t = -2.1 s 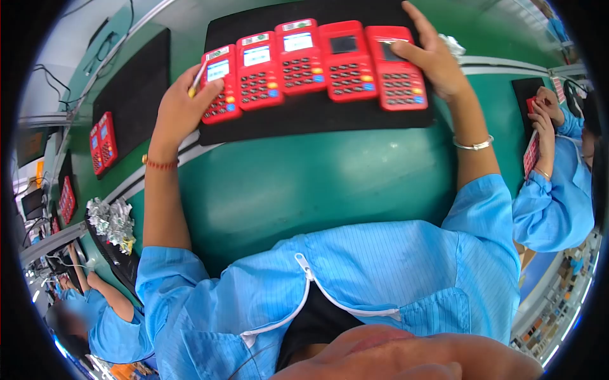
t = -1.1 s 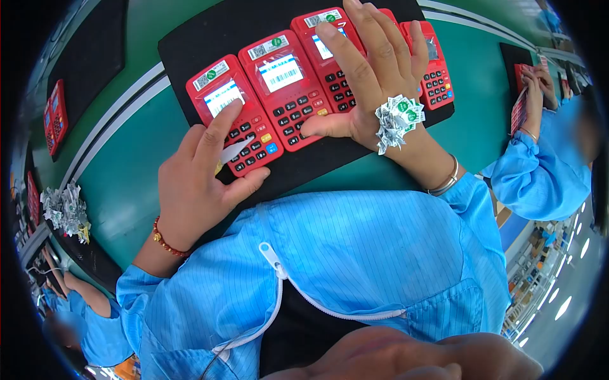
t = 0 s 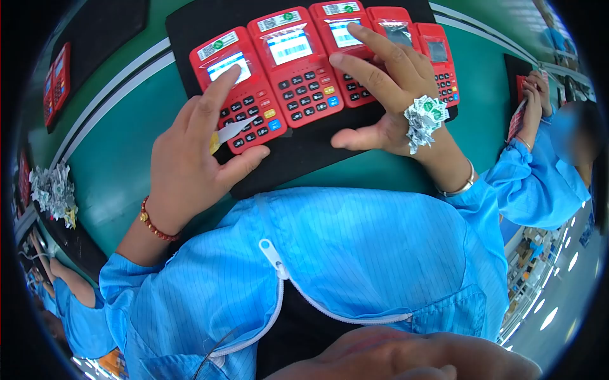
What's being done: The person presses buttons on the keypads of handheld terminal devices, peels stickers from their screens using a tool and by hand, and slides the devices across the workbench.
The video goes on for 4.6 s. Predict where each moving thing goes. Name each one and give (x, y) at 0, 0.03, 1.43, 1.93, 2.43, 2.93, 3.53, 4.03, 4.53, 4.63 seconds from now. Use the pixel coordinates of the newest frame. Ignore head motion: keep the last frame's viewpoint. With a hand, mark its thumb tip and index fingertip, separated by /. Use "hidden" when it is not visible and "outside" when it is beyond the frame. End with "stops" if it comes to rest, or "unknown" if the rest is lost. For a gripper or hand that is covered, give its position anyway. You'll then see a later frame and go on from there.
white scraper tool with yellow handle: (232, 131) (231, 132) (262, 138) (260, 138) (265, 152) (251, 87) (308, 26) outside (267, 3) (271, 7)
left hand: (261, 155)/(237, 68) (261, 156)/(238, 70) (248, 155)/(237, 143) (249, 153)/(235, 140) (252, 161)/(245, 149) (274, 109)/(269, 78) (291, 9)/(300, 2) outside (257, 12)/outside (233, 26)/(252, 11)
right hand: (331, 148)/(336, 59) (331, 153)/(332, 65) (319, 145)/(319, 70) (315, 148)/(316, 71) (324, 150)/(334, 88) (353, 118)/(358, 67) (317, 55)/outside (335, 60)/outside (321, 98)/(314, 18) (306, 117)/(290, 28)

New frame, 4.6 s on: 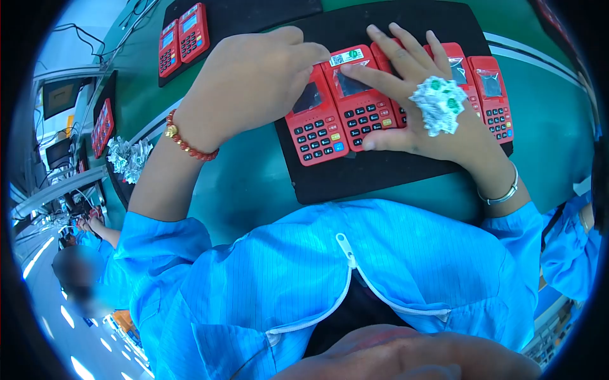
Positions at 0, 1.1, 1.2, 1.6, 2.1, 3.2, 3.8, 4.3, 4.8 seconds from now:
white scraper tool with yellow handle: (334, 50) (373, 91) (289, 63) hidden hidden (227, 103) (235, 108) (184, 52) hidden
black mat: (388, 104) (388, 104) (388, 104) (388, 104) (388, 104) (401, 94) (527, 108) (537, 95) (537, 95)
red payment terminal: (312, 116) (312, 116) (312, 116) (312, 116) (312, 116) (294, 92) (486, 73) hidden hidden
red payment terminal: (360, 98) (360, 98) (360, 98) (360, 98) (360, 98) (346, 95) (515, 99) hidden hidden
red payment terminal: (402, 85) (402, 85) (402, 85) (402, 85) (402, 85) (400, 85) (538, 106) hidden hidden
red payment terminal: (457, 86) (457, 86) (457, 86) (457, 86) (457, 86) (441, 85) (549, 114) hidden hidden
red payment terminal: (492, 99) (492, 99) (492, 99) (492, 99) (492, 99) (485, 97) (563, 129) hidden hidden
black mat: (228, 19) (228, 19) (228, 19) (228, 19) (228, 19) (228, 19) (228, 19) (214, 1) (240, 18)
red payment terminal: (169, 48) (169, 48) (169, 48) (169, 48) (169, 48) (169, 48) (169, 48) (147, 58) (183, 59)
red payment terminal: (193, 32) (193, 32) (193, 32) (193, 32) (193, 32) (193, 32) (193, 32) (181, 30) (217, 36)
left hand: (307, 63)/(322, 50) (361, 102)/(382, 73) (285, 80)/(305, 55) (254, 90)/(272, 75) (267, 86)/(288, 69) (240, 99)/(245, 82) (246, 106)/(251, 99) (190, 55)/(182, 42) (199, 57)/(198, 51)
right hand: (366, 143)/(354, 66) (366, 148)/(354, 76) (356, 158)/(338, 84) (316, 175)/(291, 103) (317, 168)/(286, 103) (281, 199)/(274, 158) (455, 121)/(459, 117) outside outside

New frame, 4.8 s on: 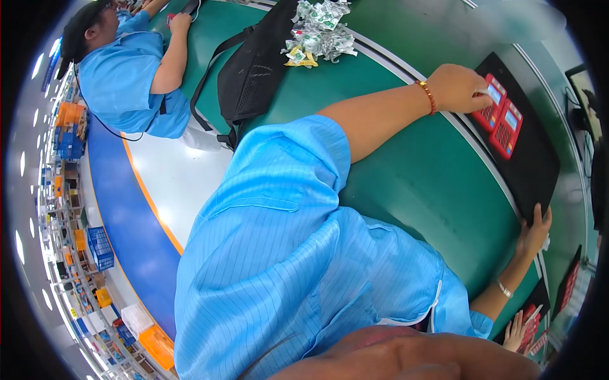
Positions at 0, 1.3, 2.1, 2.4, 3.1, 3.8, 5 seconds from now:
white scraper tool with yellow handle: hidden (439, 210) (468, 173) (470, 174) (474, 174) (470, 172) hidden
black mat: (516, 138) (457, 215) stops
red payment terminal: (489, 103) (464, 208) stops
red payment terminal: (507, 128) (489, 221) stops
left hand: (486, 111)/(480, 98) (431, 214)/(456, 213) (462, 180)/(473, 174) (462, 173)/(472, 170) (473, 181)/(480, 174) (467, 181)/(472, 169) (486, 181)/(489, 178)
right hand: (539, 204)/(545, 203) (460, 244)/(507, 224) (445, 241)/(467, 220) (445, 241)/(466, 220) (445, 242)/(466, 220) (449, 254)/(467, 236) (472, 205)/(501, 185)

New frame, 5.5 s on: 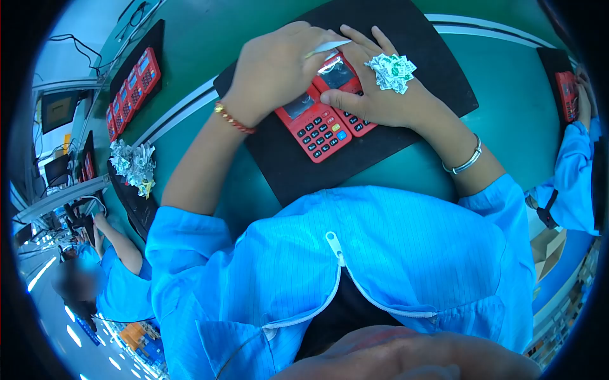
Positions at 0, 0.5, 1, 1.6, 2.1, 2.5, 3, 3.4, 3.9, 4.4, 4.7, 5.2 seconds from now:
white scraper tool with yellow handle: (326, 47) (276, 66) (287, 33) (251, 146) (240, 63) hidden hidden hidden hidden (226, 149) (243, 141) (246, 156)
black mat: (347, 100) (347, 100) (347, 100) (324, 92) (337, 65) (298, 10) (263, 11) (293, 11) (340, 30) (348, 94) (315, 131) (315, 131)
red payment terminal: (311, 116) (311, 116) (311, 116) (283, 119) (380, 50) outside outside outside outside (411, 73) (368, 81) (368, 81)
red payment terminal: (345, 90) (345, 90) (345, 90) (314, 97) (413, 46) outside outside outside outside (443, 67) (435, 67) (435, 67)
red payment terminal: hidden hidden hidden (126, 103) (126, 103) (129, 95) (134, 90) (142, 78) (201, 50) (237, 152) (258, 148) (257, 151)
red payment terminal: hidden hidden hidden (135, 89) (135, 89) (142, 81) (146, 75) (153, 63) (231, 39) (272, 144) (295, 139) (295, 125)
red payment terminal: hidden hidden hidden (145, 73) (145, 73) (145, 73) (158, 57) (172, 43) (261, 10) (372, 80) (326, 98) (326, 98)
left hand: (326, 47)/(325, 32) (298, 73)/(298, 49) (308, 41)/(303, 37) (259, 165)/(252, 144) (241, 81)/(232, 65) (137, 77)/(135, 89) (143, 77)/(135, 91) (153, 59)/(140, 76) (219, 51)/(196, 45) (244, 156)/(220, 107) (262, 153)/(239, 106) (268, 174)/(256, 124)
right hand: (324, 100)/(331, 37) (320, 102)/(334, 33) (294, 113)/(305, 44) (398, 43)/(419, 17) (424, 32)/(428, 11) outside outside outside outside (449, 45)/(446, 17) (332, 170)/(322, 78) (324, 163)/(326, 77)

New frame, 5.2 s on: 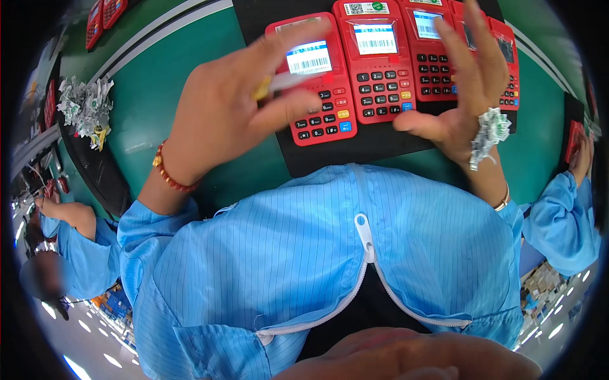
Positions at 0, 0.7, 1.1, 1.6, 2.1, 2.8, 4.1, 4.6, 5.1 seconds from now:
white scraper tool with yellow handle: (284, 83) (306, 143) (301, 137) (303, 132) (332, 126) (367, 126) (347, 124) (365, 159) (395, 23)
red payment terminal: (312, 78) (370, 59) stops
left hand: (310, 116)/(318, 38) (306, 152)/(335, 118) (306, 145)/(336, 111) (308, 146)/(331, 112) (317, 140)/(312, 122) (331, 141)/(335, 119) (344, 137)/(340, 125) (353, 150)/(358, 140) (400, 47)/(410, 17)
right hand: (392, 118)/(441, 24) (435, 108)/(494, 38) (431, 122)/(498, 35) (415, 150)/(411, 77) (411, 121)/(412, 66) (434, 111)/(435, 63) (425, 127)/(437, 76) (418, 151)/(429, 100) (470, 99)/(481, 62)

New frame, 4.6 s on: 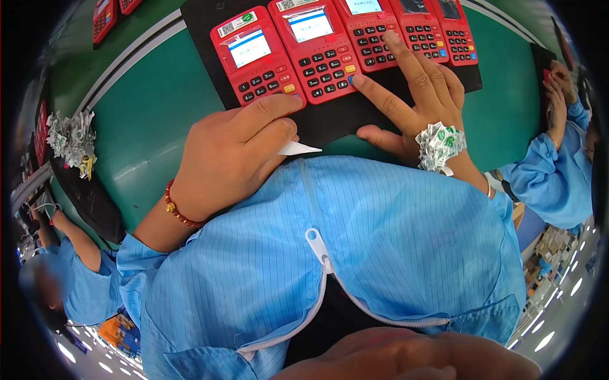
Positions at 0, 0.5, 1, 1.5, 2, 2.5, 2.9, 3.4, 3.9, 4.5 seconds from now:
white scraper tool with yellow handle: (297, 149) (288, 18) hidden hidden hidden hidden hidden outside (258, 3) hidden
left hand: (286, 143)/(284, 132) (296, 38)/(303, 7) outside outside outside (247, 12)/outside (246, 12)/outside outside (248, 23)/outside (197, 35)/(216, 16)
right hand: (358, 132)/(353, 79) (399, 66)/(397, 25) (374, 30)/outside (366, 39)/outside (364, 31)/outside (336, 115)/(297, 23) (332, 95)/(283, 3) (345, 107)/(307, 21) (337, 109)/(307, 17) (299, 132)/(253, 42)

